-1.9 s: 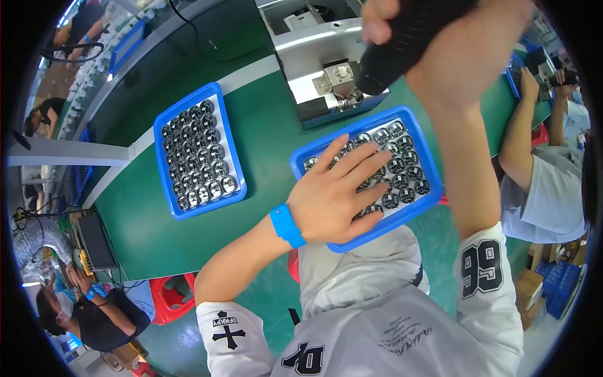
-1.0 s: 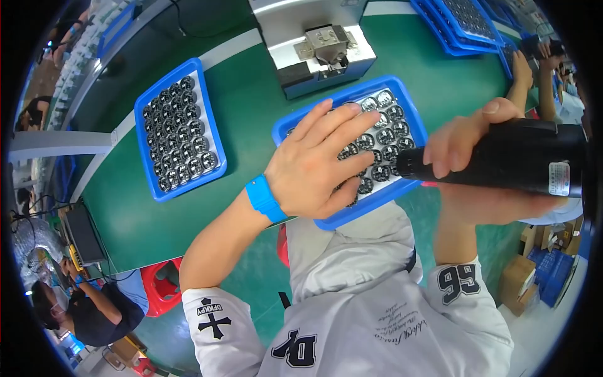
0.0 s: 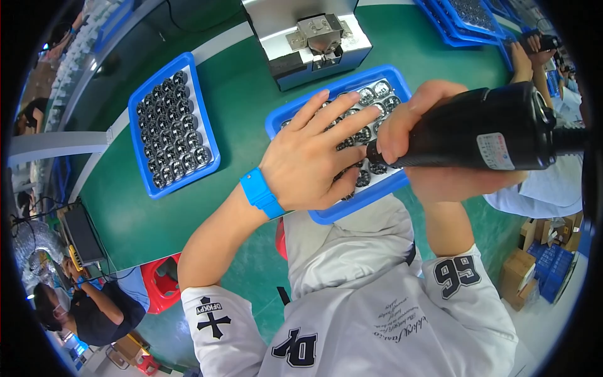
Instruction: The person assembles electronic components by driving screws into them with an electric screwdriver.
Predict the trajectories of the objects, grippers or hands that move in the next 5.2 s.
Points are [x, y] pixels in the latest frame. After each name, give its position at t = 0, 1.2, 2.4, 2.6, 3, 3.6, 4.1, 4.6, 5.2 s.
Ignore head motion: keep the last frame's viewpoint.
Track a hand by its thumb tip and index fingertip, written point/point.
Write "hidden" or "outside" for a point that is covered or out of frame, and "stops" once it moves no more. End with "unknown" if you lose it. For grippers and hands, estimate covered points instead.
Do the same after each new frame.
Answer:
black electric screwdriver: [471, 132] outside [501, 155] [491, 158] [482, 151] [476, 138] [524, 58] outside [523, 133]
left hand: [349, 171]/[359, 156] [341, 174]/[360, 154] [359, 195]/[376, 175] [358, 195]/[374, 175] [361, 194]/[371, 171] [362, 191]/[371, 171] [363, 189]/[376, 172] unknown

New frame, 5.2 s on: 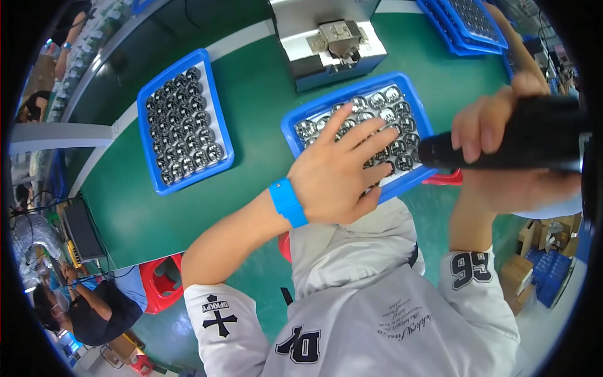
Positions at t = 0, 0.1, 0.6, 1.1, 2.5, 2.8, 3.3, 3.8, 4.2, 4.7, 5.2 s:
black electric screwdriver: [518, 137] [510, 161] [483, 163] [473, 184] outside outside outside [465, 28] [455, 26] [448, 30] [463, 15]
left hand: [370, 191]/[381, 172] [366, 191]/[381, 172] [361, 189]/[374, 174] [363, 189]/[374, 173] [347, 174]/[373, 149] [344, 165]/[364, 142] [338, 155]/[356, 131] [366, 146]/[368, 127] [363, 143]/[365, 128] [366, 141]/[369, 123] [361, 136]/[366, 122]

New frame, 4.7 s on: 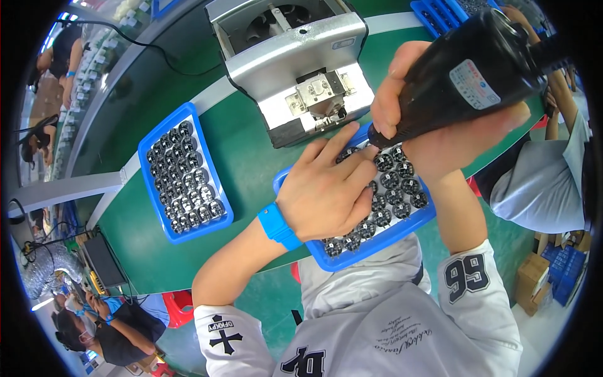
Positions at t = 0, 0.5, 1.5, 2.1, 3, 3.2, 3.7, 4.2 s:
black electric screwdriver: [457, 82] [478, 63] [493, 108] [464, 104] [473, 111] [456, 58] [313, 50] [322, 40]
left hand: [364, 190]/[367, 172] [359, 184]/[365, 170] [348, 189]/[365, 154] [349, 190]/[357, 160] [347, 185]/[359, 157] [346, 185]/[362, 159] [351, 186]/[366, 150] [350, 185]/[367, 150]
right hand: [543, 119]/[389, 57] [556, 106]/[394, 44] [579, 185]/[445, 52] [562, 176]/[407, 69] [563, 161]/[423, 59] unknown

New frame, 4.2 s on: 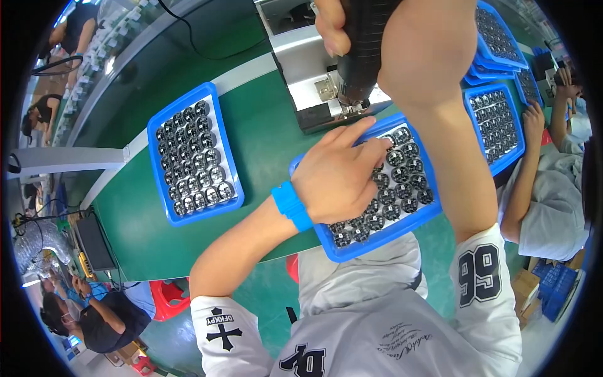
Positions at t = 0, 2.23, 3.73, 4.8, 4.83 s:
black electric screwdriver: [367, 28] [383, 9] [512, 109] [500, 113] [499, 111]
left hand: [364, 179]/[383, 146] [373, 180]/[388, 148] [355, 182]/[381, 159] [368, 188]/[389, 161] [367, 188]/[389, 160]

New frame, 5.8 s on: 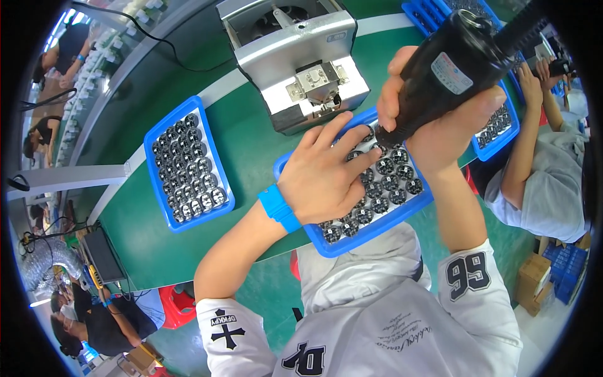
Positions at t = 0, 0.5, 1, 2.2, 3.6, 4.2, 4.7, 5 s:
black electric screwdriver: [445, 77] [353, 14] [309, 21] [463, 105] [446, 110] [520, 140] [495, 126] [495, 130]
left hand: [350, 180]/[376, 156] [354, 180]/[378, 153] [353, 180]/[376, 153] [351, 178]/[367, 151] [351, 177]/[366, 152] [333, 171]/[357, 147] [288, 185]/[290, 176] [295, 179]/[291, 176]

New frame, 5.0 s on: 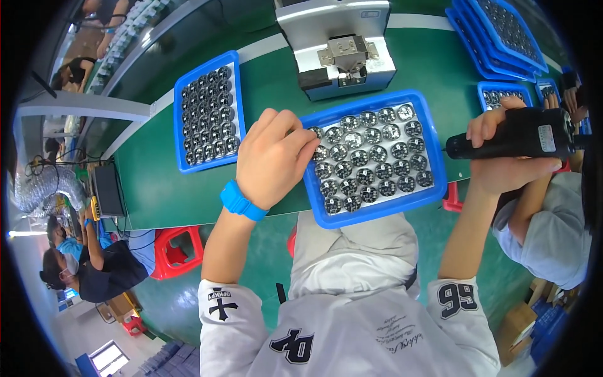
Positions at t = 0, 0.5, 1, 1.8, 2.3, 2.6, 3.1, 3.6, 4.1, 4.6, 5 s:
black electric screwdriver: [516, 135] [514, 131] [511, 130] [513, 134] [513, 135] [513, 134] [514, 134] [515, 145] [463, 25] outside [468, 27]
left hand: [311, 144]/[308, 140] [329, 143]/[324, 140] [345, 138]/[342, 130] [367, 131]/[362, 125] [383, 126]/[377, 122] [405, 125]/[399, 116] [398, 124]/[396, 117] [336, 152]/[346, 126] [282, 175]/[282, 163] [273, 177]/[273, 166] [298, 176]/[289, 156]
right hand: [557, 169]/[494, 91] [557, 167]/[495, 90] [556, 170]/[495, 92] [555, 175]/[496, 96] [556, 178]/[497, 96] [555, 177]/[497, 96] [556, 177]/[500, 95] [557, 191]/[506, 103] unknown

